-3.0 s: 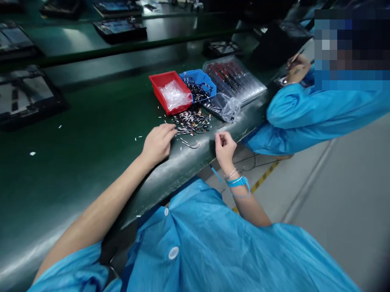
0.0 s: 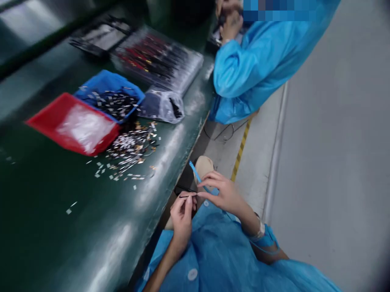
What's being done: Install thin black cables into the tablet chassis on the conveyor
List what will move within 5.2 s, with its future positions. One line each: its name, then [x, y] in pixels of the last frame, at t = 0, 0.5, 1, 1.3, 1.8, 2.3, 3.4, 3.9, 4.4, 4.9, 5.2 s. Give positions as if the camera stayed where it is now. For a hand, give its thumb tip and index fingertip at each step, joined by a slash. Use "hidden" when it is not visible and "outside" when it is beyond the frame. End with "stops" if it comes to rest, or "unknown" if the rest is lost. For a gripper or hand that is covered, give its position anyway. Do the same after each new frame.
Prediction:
thin black cable: [190, 195] [142, 204] [136, 206] hidden hidden hidden hidden hidden hidden hidden hidden
left hand: [190, 197]/[195, 198] [161, 269]/[162, 241] [170, 232]/[165, 213] [162, 218]/[158, 193] [160, 215]/[158, 193] [162, 216]/[160, 193] [163, 216]/[161, 192] [161, 215]/[161, 192] [159, 218]/[159, 193] [155, 205]/[156, 182] [158, 205]/[158, 182]
right hand: [197, 195]/[196, 190] [154, 194]/[153, 195] [162, 176]/[157, 175] [156, 146]/[155, 148] [156, 150]/[156, 153] [164, 152]/[162, 153] [155, 182]/[151, 185] [154, 178]/[149, 180] [155, 149]/[155, 152] [158, 148]/[160, 150] [155, 161]/[155, 164]

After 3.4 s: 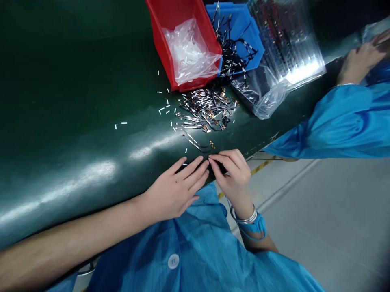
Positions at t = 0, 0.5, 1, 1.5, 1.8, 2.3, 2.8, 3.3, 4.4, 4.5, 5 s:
left hand: [202, 196]/[209, 172] [203, 194]/[209, 172] [204, 196]/[211, 172] [208, 182]/[213, 159] [207, 183]/[212, 160] [206, 184]/[211, 158] [208, 184]/[213, 159] [208, 180]/[211, 157] stops
right hand: [213, 159]/[207, 159] [220, 156]/[210, 153] [231, 128]/[227, 130] [231, 128]/[231, 132] [226, 139]/[222, 142] [216, 150]/[212, 149] [224, 149]/[217, 144] [231, 121]/[229, 125] [225, 139]/[223, 143] [217, 142]/[215, 147] [215, 154]/[206, 144]

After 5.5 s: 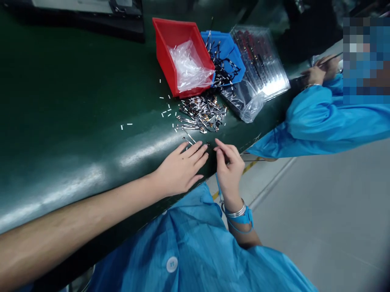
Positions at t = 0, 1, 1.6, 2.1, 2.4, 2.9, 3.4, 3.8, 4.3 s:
thin black cable: hidden hidden [202, 129] [182, 83] [168, 70] [169, 18] [159, 69] [144, 66] [159, 56]
left hand: [203, 176]/[207, 154] [202, 174]/[206, 154] [198, 134]/[200, 144] [188, 99]/[184, 112] [174, 91]/[171, 118] [162, 63]/[170, 93] [150, 85]/[181, 84] [145, 75]/[163, 89] [146, 89]/[165, 88]
right hand: [219, 150]/[211, 140] [209, 143]/[208, 145] [210, 128]/[206, 133] [178, 77]/[193, 71] [165, 66]/[175, 55] [185, 18]/outside [159, 58]/[150, 66] [152, 49]/[137, 60] [176, 45]/[165, 50]

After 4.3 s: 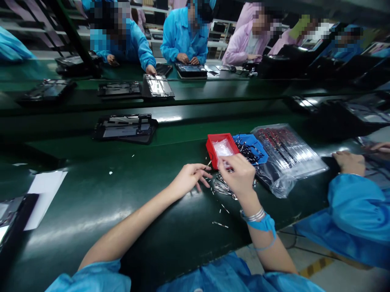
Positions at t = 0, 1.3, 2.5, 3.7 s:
black tablet chassis: [125, 128] hidden [173, 207] [173, 207]
thin black cable: [213, 161] [212, 164] [152, 207] [156, 207]
right hand: [222, 159]/[216, 158] [217, 166]/[212, 164] [152, 215]/[154, 210] [156, 205]/[158, 205]

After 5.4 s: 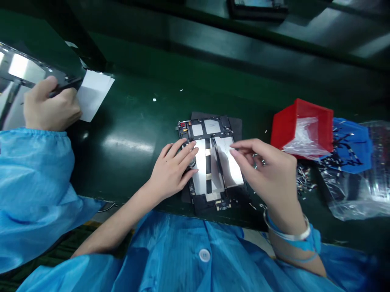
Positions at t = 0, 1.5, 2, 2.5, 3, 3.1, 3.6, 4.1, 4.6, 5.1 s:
black tablet chassis: [211, 162] [227, 45] [227, 45] [227, 45] hidden hidden hidden hidden hidden hidden
right hand: [232, 151]/[229, 149] [292, 197]/[282, 195] [299, 197]/[288, 197] [311, 211]/[302, 205] [308, 201]/[302, 199] [308, 203]/[303, 201] [311, 203]/[304, 201] [307, 211]/[304, 210] [304, 205]/[298, 206] [301, 206]/[298, 206]

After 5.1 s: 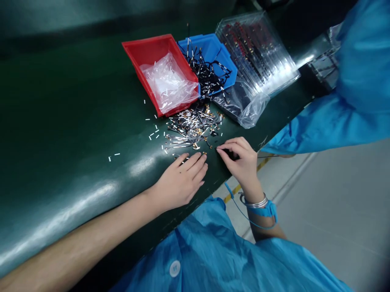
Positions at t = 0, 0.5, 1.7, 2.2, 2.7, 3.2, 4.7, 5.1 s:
left hand: [205, 181]/[207, 166] [204, 181]/[207, 165] [185, 157]/[190, 148] [184, 155]/[188, 146] [183, 155]/[187, 145] [185, 159]/[189, 144] [195, 177]/[202, 165] [196, 178]/[202, 166]
right hand: [218, 148]/[216, 150] [208, 153]/[204, 154] [209, 154]/[204, 155] [197, 147]/[196, 149] [196, 139]/[195, 143] [212, 157]/[206, 160] [225, 142]/[220, 142] [222, 145]/[217, 148]

